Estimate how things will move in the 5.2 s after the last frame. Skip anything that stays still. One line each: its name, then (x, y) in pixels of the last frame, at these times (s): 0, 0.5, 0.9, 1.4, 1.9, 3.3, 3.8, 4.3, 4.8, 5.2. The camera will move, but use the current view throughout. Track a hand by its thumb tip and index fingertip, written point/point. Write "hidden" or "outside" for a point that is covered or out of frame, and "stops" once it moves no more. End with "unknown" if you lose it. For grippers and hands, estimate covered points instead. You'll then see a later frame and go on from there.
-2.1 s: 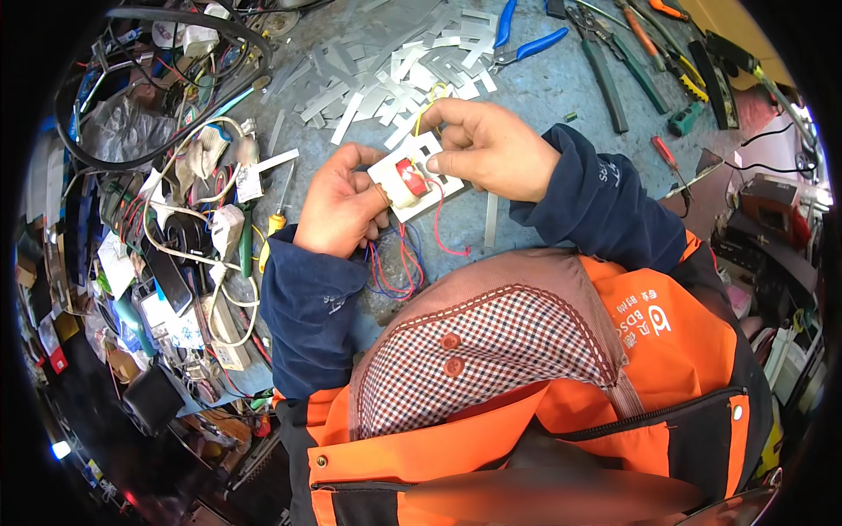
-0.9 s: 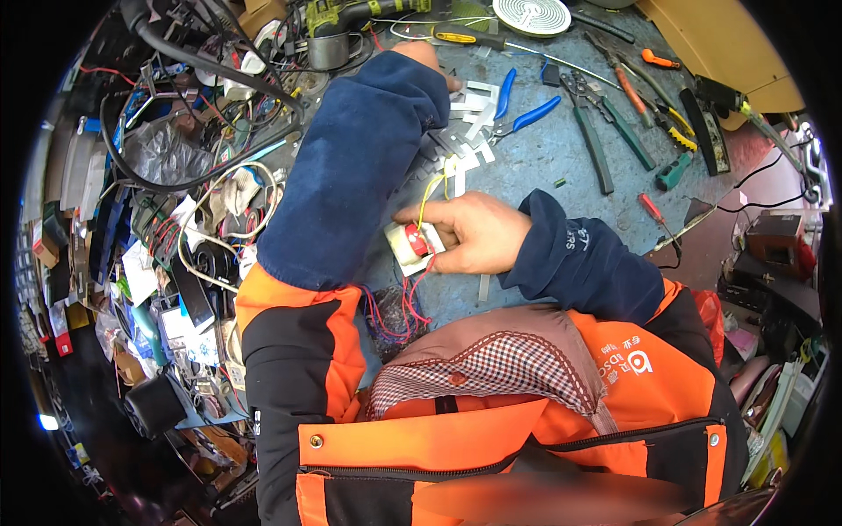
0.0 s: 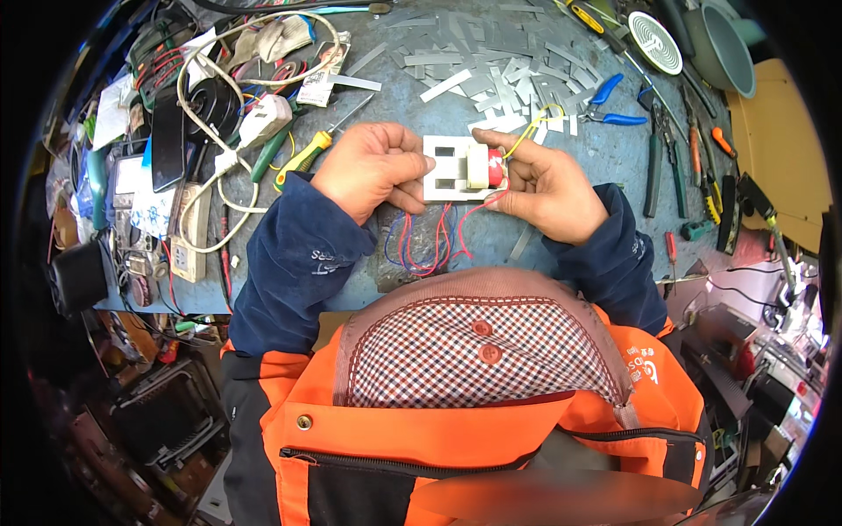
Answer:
small transformer with red coil and wires: (483, 167) (481, 166) (482, 167) (479, 170) (465, 166) (467, 172) (468, 168) (485, 168) (483, 165) (478, 168)
E-shaped metal lamination: hidden hidden hidden outside (508, 160) hidden hidden hidden hidden hidden
E-shaped metal lamination: hidden hidden hidden hidden hidden hidden (443, 36) (446, 169) (459, 166) hidden
left hand: (429, 157)/(427, 158) (465, 163)/(461, 131) (483, 166)/(474, 149) (476, 166)/(472, 147) (462, 163)/(455, 143) (491, 42)/(488, 15) (440, 38)/(413, 44) (438, 160)/(424, 132) (453, 165)/(441, 136) (473, 168)/(470, 143)
right hand: (489, 205)/(474, 139) (497, 201)/(475, 131) (551, 128)/(533, 101) (576, 11)/(582, 10) (523, 168)/(513, 130) (481, 205)/(470, 142) (478, 201)/(468, 140) (490, 203)/(480, 140) stops

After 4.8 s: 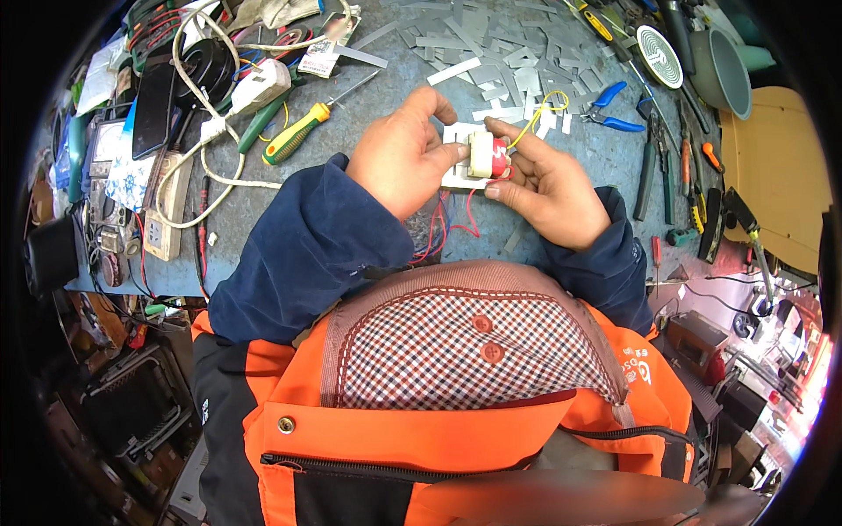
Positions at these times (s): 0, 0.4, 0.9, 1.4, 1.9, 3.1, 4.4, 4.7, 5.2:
small transformer with red coil and wires: (484, 156) (479, 159) (476, 157) (474, 161) (475, 164) (462, 157) (469, 158) stops
E-shaped metal lamination: hidden hidden hidden hidden (579, 48) (510, 172) hidden hidden hidden
left hand: (454, 154)/(444, 123) (475, 158)/(471, 133) (470, 154)/(465, 136) (466, 159)/(465, 140) (473, 161)/(463, 142) (459, 155)/(453, 134) (462, 156)/(455, 137) (456, 157)/(453, 136) (467, 36)/(450, 0)
right hand: (487, 190)/(483, 123) (490, 190)/(485, 128) (518, 176)/(492, 122) (534, 178)/(508, 135) (591, 43)/(594, 42) (531, 165)/(516, 156) (490, 192)/(495, 130) (482, 196)/(480, 136) (479, 194)/(476, 135)

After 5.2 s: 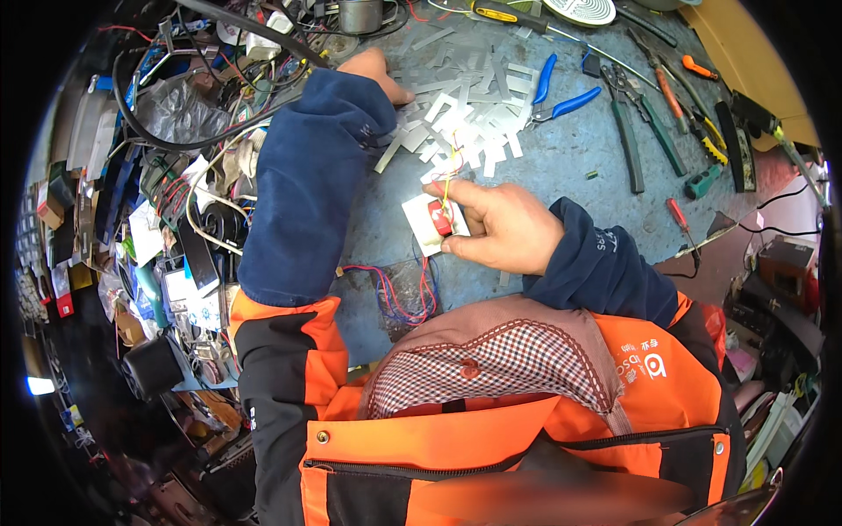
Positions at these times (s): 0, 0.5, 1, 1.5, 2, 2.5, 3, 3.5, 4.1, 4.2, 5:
small transformer with red coil and wires: (435, 221) (437, 219) (449, 213) (457, 208) (447, 215) (446, 216) (445, 216) (436, 219) stops
E-shaped metal lamination: hidden (369, 85) (383, 202) (422, 222) hidden hidden hidden hidden hidden hidden hidden
E-shaped metal lamination: hidden hidden hidden hidden hidden hidden hidden (594, 117) (487, 221) (474, 219) (457, 209)
E-shaped metal lamination: hidden hidden hidden hidden hidden hidden hidden (558, 117) (558, 137) stops
left hand: (405, 94)/(376, 70) (357, 78)/(349, 63) (365, 194)/(360, 166) (410, 220)/(396, 190) (435, 219)/(425, 189) (438, 217)/(433, 199) (436, 217)/(432, 197) (426, 218)/(423, 197) stops
right hand: (452, 247)/(433, 194) (453, 246)/(433, 190) (461, 244)/(441, 185) (467, 236)/(448, 179) (481, 229)/(442, 173) (475, 67)/(481, 43) (514, 15)/(525, 13) (596, 116)/(606, 101) (495, 216)/(495, 194) (479, 214)/(479, 192) (457, 212)/(456, 184)

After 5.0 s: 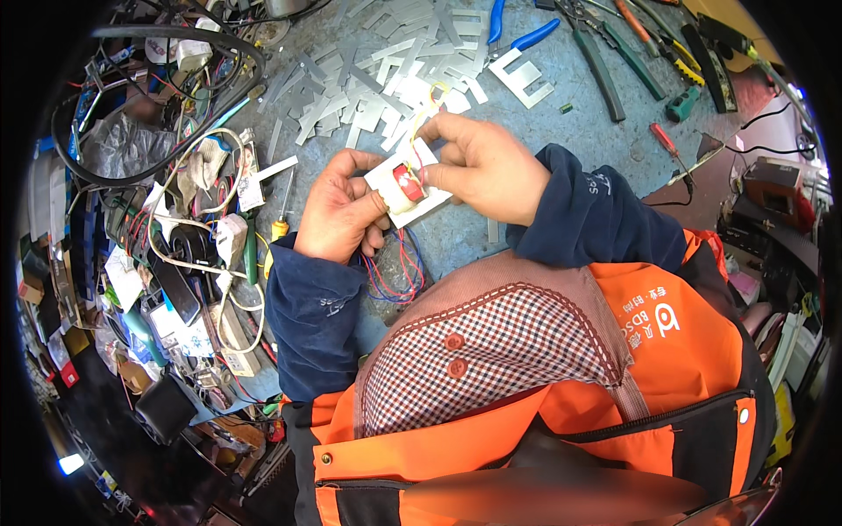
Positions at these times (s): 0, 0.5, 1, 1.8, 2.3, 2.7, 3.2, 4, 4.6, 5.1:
small transformer with red coil and wires: (407, 184) (409, 184) (402, 187) (404, 185) (422, 176) (427, 171) (427, 171) (429, 172) (421, 174) (425, 178)
E-shaped metal lamination: (521, 79) (521, 79) (521, 79) (300, 87) (381, 193) (380, 199) (362, 197) (385, 198) hidden hidden
left hand: (394, 189)/(386, 167) (398, 185)/(392, 166) (380, 105)/(386, 59) (307, 100)/(319, 88) (380, 198)/(385, 192) (366, 193)/(367, 189) (347, 205)/(355, 183) (381, 194)/(362, 184) (408, 183)/(401, 155) (408, 185)/(408, 160)
right hand: (426, 175)/(420, 146) (442, 208)/(411, 158) (424, 209)/(397, 152) (423, 212)/(400, 160) (435, 208)/(411, 147) (439, 204)/(416, 142) (438, 203)/(415, 139) (441, 205)/(416, 140) (450, 199)/(409, 136) (318, 86)/(297, 76)

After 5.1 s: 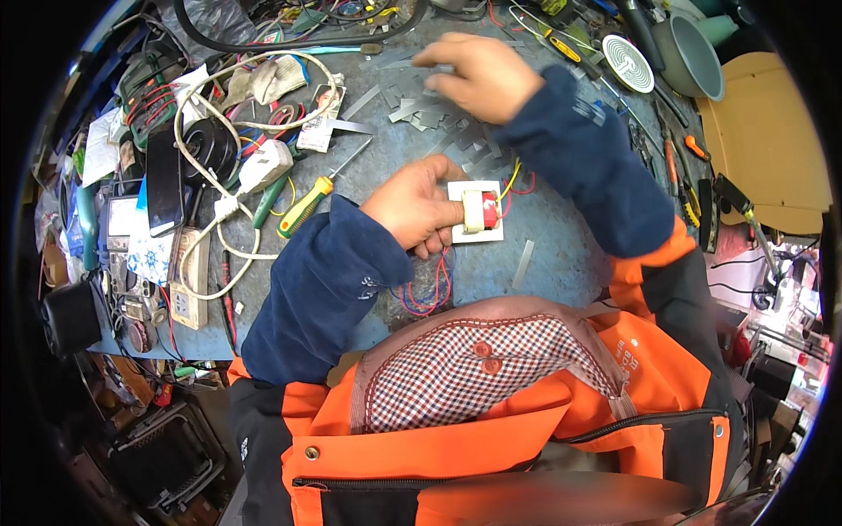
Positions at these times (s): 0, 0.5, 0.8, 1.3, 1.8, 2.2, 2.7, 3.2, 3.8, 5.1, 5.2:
small transformer with red coil and wires: (478, 212) (471, 211) (460, 209) (454, 211) (456, 209) (462, 211) (466, 212) (467, 211) (469, 211) (487, 209) (492, 209)
E-shaped metal lamination: hidden (499, 52) (524, 237) (496, 212) (488, 211) hidden hidden hidden hidden hidden hidden
E-shaped metal lamination: hidden (418, 119) (418, 119) (418, 119) (418, 119) (418, 119) (418, 119) (389, 127) (395, 127) (462, 208) (468, 210)
left hand: (465, 210)/(466, 189) (469, 210)/(460, 191) (458, 204)/(452, 185) (455, 203)/(447, 185) (454, 206)/(448, 185) (454, 201)/(449, 183) (442, 194)/(443, 171) (396, 125)/(392, 96) (395, 156)/(374, 111) (462, 202)/(459, 171) (465, 208)/(463, 173)
right hand: (435, 83)/(420, 62) (503, 58)/(499, 55) (539, 227)/(522, 202) (508, 215)/(495, 185) (496, 216)/(485, 182) (485, 218)/(475, 174) (481, 242)/(473, 190) (477, 243)/(468, 190) (479, 244)/(470, 189) (490, 239)/(485, 178) (494, 239)/(486, 180)

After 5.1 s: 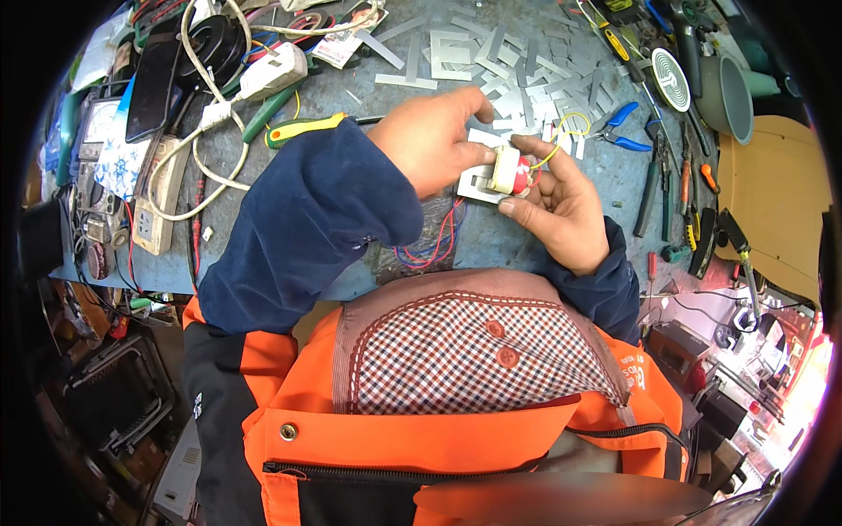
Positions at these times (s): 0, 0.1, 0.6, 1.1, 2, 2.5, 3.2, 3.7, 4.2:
small transformer with red coil and wires: (508, 172) (512, 174) (498, 171) (499, 172) (481, 170) (472, 168) (487, 172) stops
E-shaped metal lamination: (451, 55) (451, 55) (451, 55) (451, 55) (559, 191) (510, 182) hidden hidden hidden
left hand: (484, 158)/(486, 126) (488, 165)/(490, 129) (486, 166)/(487, 134) (491, 170)/(492, 149) (484, 167)/(477, 145) (476, 160)/(474, 143) (475, 164)/(478, 144) (465, 70)/(464, 38) (475, 61)/(483, 4)
right hand: (504, 205)/(512, 140) (508, 206)/(512, 143) (510, 210)/(507, 140) (571, 171)/(560, 132) (584, 190)/(571, 154) (531, 189)/(525, 155) (509, 214)/(511, 146) (491, 207)/(493, 150) (488, 206)/(493, 135)

